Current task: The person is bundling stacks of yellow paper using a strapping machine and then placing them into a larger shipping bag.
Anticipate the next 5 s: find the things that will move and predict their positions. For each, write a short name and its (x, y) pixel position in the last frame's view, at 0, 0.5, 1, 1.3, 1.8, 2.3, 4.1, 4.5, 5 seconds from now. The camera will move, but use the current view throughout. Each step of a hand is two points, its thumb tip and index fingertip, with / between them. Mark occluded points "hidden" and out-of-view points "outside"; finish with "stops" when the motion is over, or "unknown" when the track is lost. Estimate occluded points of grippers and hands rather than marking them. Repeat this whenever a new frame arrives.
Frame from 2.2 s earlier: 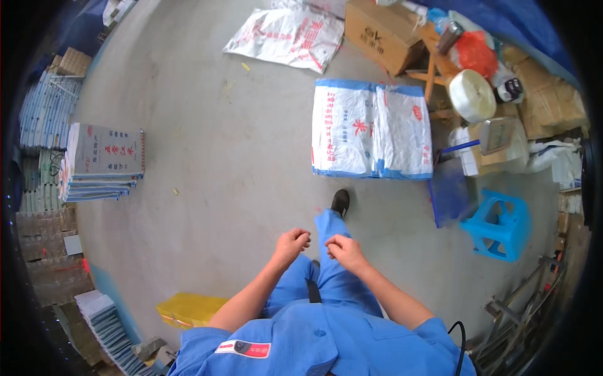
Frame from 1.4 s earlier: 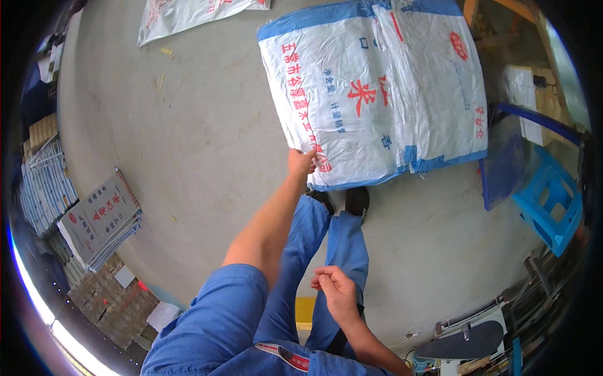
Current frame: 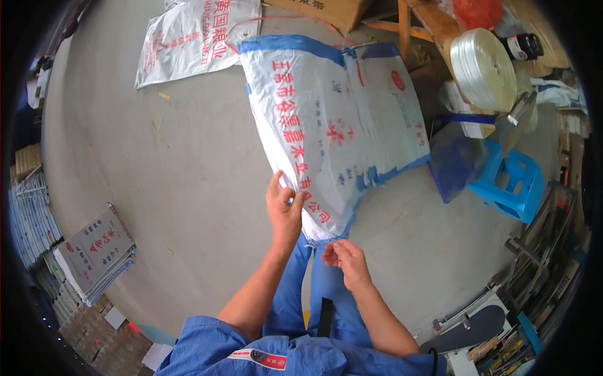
white woven rice sack with blue edges: (334, 136) (239, 210) (96, 257) (95, 278) (104, 286) (103, 313) (138, 333) (126, 354) (148, 346)
left hand: (299, 191)/(295, 202) (178, 272)/(180, 282) unknown
right hand: (338, 241)/(329, 246) (327, 243)/(325, 240) (243, 212)/(247, 194) (185, 240)/(186, 216) (131, 366)/(136, 358) (66, 306)/(71, 306) (123, 340)/(126, 339) (125, 358)/(123, 359) (123, 311)/(126, 309)

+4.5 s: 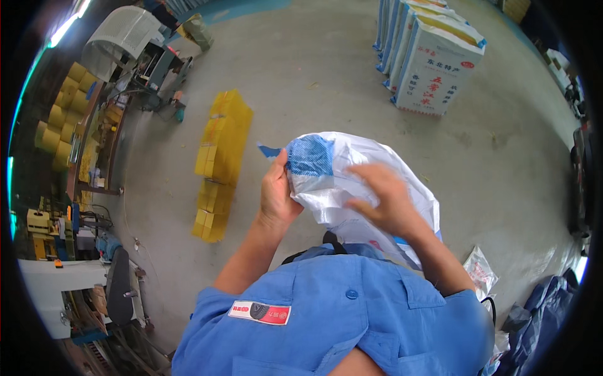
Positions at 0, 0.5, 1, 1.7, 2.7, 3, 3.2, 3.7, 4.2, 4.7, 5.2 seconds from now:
white woven rice sack with blue edges: (353, 188) (324, 166) (311, 196) (320, 206) (363, 159) (366, 196) (361, 201) (355, 200) (360, 191) (372, 196) (356, 181)
left hand: (285, 150)/(310, 146) (266, 122)/(278, 116) (233, 168)/(240, 159) (270, 200)/(272, 194) (310, 148)/(311, 129) (313, 205)/(317, 200) (293, 170)/(326, 187) (334, 210)/(353, 196) (318, 189)/(327, 186) (327, 207)/(342, 195) (293, 153)/(299, 151)
right hand: (353, 197)/(354, 176) (387, 227)/(384, 208) (349, 202)/(352, 193) (397, 200)/(395, 186) (417, 164)/(413, 148) (432, 170)/(427, 156) (409, 178)/(404, 174) (371, 162)/(362, 165) (385, 148)/(375, 159) (382, 124)/(378, 120) (400, 127)/(396, 116)

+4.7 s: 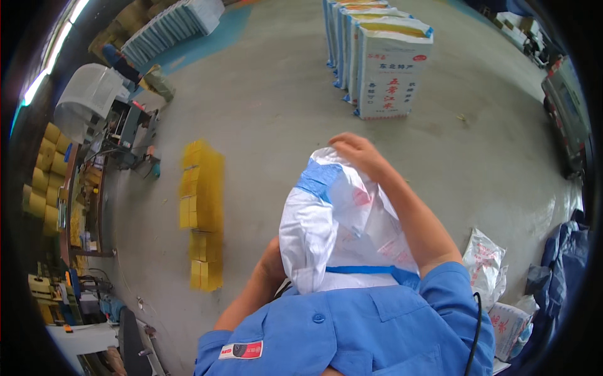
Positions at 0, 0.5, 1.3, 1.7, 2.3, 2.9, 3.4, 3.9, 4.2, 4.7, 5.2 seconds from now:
white woven rice sack with blue edges: (341, 221) (324, 209) (309, 193) (316, 201) (355, 210) (354, 220) (353, 222) (341, 224) (332, 259) (331, 257) (344, 224)
left hand: (299, 244)/(311, 228) (258, 197)/(264, 194) (228, 234)/(223, 240) (308, 246)/(296, 217) (331, 275)/(395, 258) (223, 245)/(439, 225) (269, 137)/(307, 132) (300, 247)/(296, 241) (274, 272)/(270, 272) (260, 273)/(253, 275) (283, 247)/(284, 237)
right hand: (335, 148)/(331, 144) (354, 145)/(347, 135) (401, 137)/(393, 133) (395, 163)/(387, 158) (398, 185)/(392, 180) (402, 208)/(396, 201) (404, 204)/(396, 197) (395, 218)/(386, 211) (379, 270)/(370, 265) (378, 257)/(373, 249) (412, 215)/(413, 201)

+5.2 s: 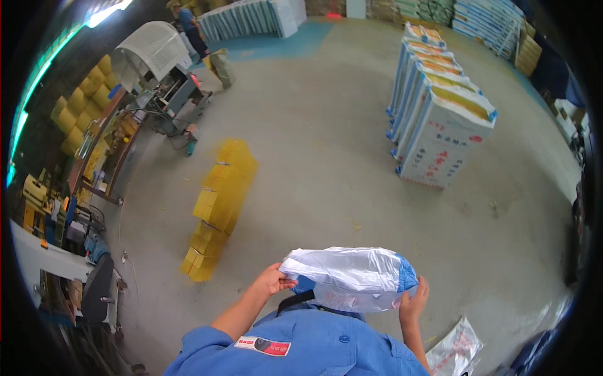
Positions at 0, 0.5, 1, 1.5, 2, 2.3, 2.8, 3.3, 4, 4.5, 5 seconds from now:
white woven rice sack with blue edges: (351, 277) (342, 250) (339, 211) (322, 199) (342, 171) (329, 174) (331, 187) (317, 181) (303, 180) (298, 177) (290, 173)
left hand: (286, 275)/(291, 266) (304, 249)/(304, 251) (297, 226)/(288, 226) (268, 172)/(268, 174) (290, 201)/(296, 199) (280, 186)/(285, 187) (297, 177)/(297, 178) (259, 170)/(274, 180) (263, 217)/(275, 216) (253, 204)/(264, 209) (256, 205)/(270, 213)
right hand: (413, 291)/(419, 279) (326, 266)/(324, 245) (333, 168)/(325, 159) (289, 194)/(290, 193) (377, 136)/(375, 138) (341, 171)/(339, 172) (330, 185)/(330, 184) (323, 220)/(322, 226) (329, 161)/(320, 165) (325, 167)/(314, 168) (254, 145)/(255, 149)

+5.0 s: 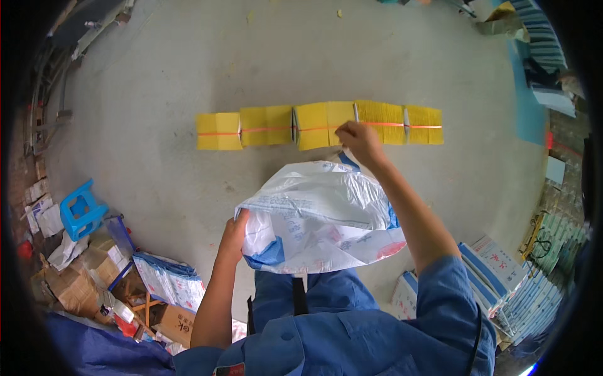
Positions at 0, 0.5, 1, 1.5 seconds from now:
white woven rice sack with blue edges: (320, 216) (322, 212) (326, 213) (349, 172)
yellow paper bundle with red strap: (325, 125) (321, 123) (329, 115) (334, 271)
left hand: (245, 207)/(255, 214) (245, 216)/(250, 222) (254, 213)/(263, 224) (277, 181)/(288, 190)
right hand: (342, 133)/(338, 135) (325, 137)/(322, 133) (332, 126)/(339, 128) (384, 279)/(391, 287)

